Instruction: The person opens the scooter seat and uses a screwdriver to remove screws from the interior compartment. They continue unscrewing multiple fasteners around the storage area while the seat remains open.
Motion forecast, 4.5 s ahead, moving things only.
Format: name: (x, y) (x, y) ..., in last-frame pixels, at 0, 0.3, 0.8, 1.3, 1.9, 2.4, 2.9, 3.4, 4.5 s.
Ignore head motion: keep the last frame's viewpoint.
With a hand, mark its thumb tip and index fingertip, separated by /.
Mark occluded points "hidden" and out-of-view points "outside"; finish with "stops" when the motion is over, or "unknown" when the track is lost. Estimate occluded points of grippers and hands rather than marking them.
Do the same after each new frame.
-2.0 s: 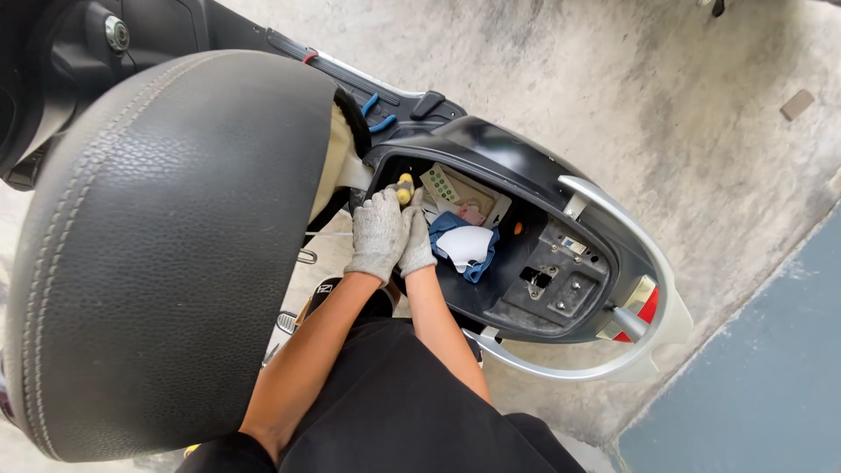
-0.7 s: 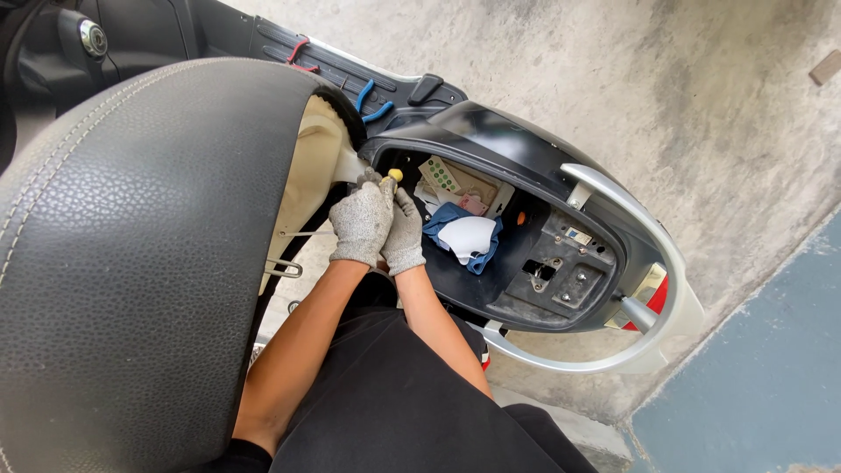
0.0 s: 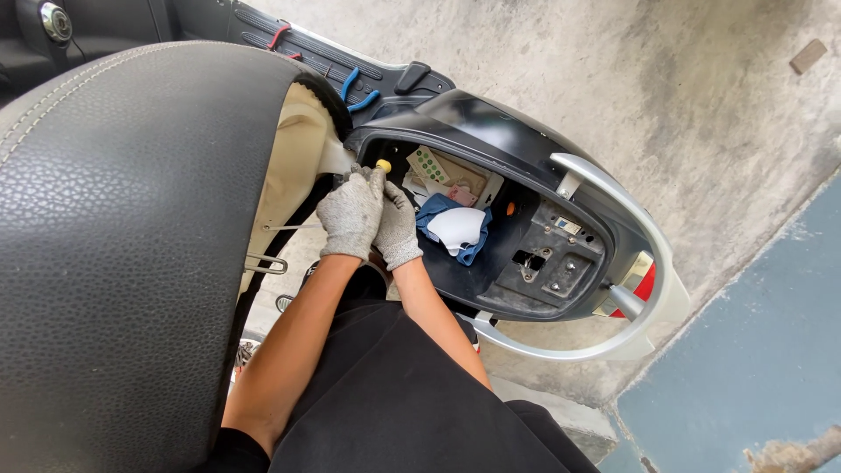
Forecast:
yellow-handled screwdriver: (378, 172) (382, 170) (383, 174) (383, 173) (381, 174) (381, 176) (378, 182) (371, 261) outside
black scooter seat: (138, 250) (138, 250) (138, 250) (138, 250) (138, 250) (138, 250) (138, 250) (138, 250) (408, 343)
left hand: (380, 173)/(357, 175) (385, 198)/(382, 166) (387, 181)/(365, 192) (386, 186)/(374, 173) (387, 184)/(369, 180) (392, 203)/(383, 173) (367, 182)/(383, 187) (365, 268)/(373, 276) (373, 460)/(285, 463)
right hand: (392, 180)/(376, 169) (394, 175)/(372, 167) (392, 181)/(373, 172) (397, 182)/(369, 178) (401, 182)/(366, 175) (400, 178)/(365, 177) (432, 229)/(407, 230) (572, 287)/(570, 275) (547, 263)/(580, 252)

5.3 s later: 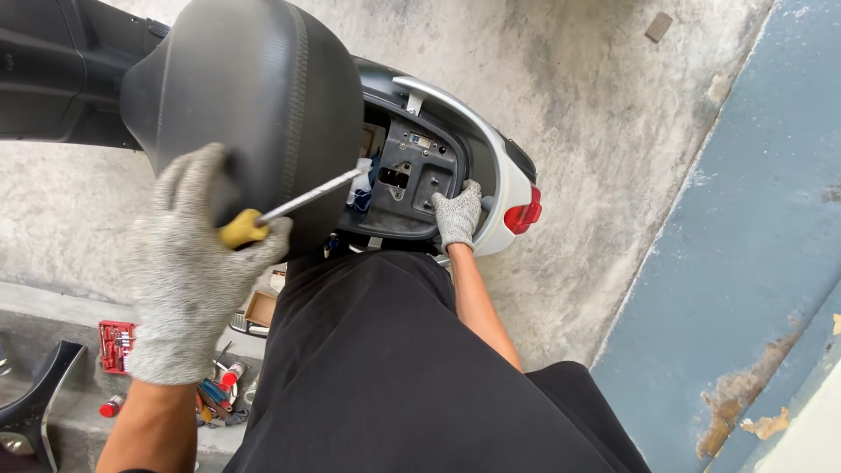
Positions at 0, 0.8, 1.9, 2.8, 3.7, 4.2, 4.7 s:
yellow-handled screwdriver: (267, 219) (329, 146) (349, 155) (349, 154) (349, 153) (349, 152) (356, 141)
black scooter seat: (250, 125) (145, 86) stops
left hand: (290, 228)/(220, 153) (342, 168)/(327, 147) (354, 164)/(341, 145) (355, 166)/(344, 143) (353, 162)/(343, 141) (354, 164)/(343, 140) (351, 159)/(354, 127)

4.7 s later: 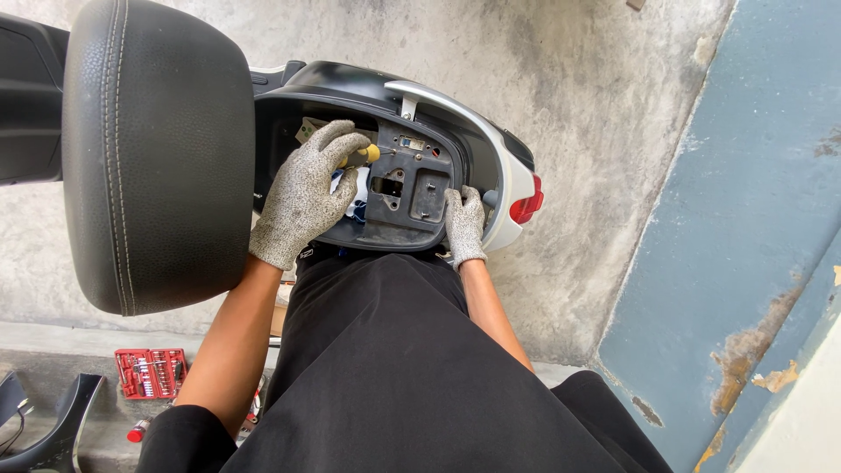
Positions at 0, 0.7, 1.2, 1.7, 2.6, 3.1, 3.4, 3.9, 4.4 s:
yellow-handled screwdriver: (365, 155) (369, 145) (372, 145) (366, 140) (374, 146) (368, 146) (322, 190) hidden hidden
left hand: (362, 174)/(361, 140) (355, 170)/(370, 147) (369, 136)/(340, 140) (355, 138)/(349, 116) (368, 151)/(363, 124) (377, 151)/(339, 132) (321, 216)/(295, 176) unknown

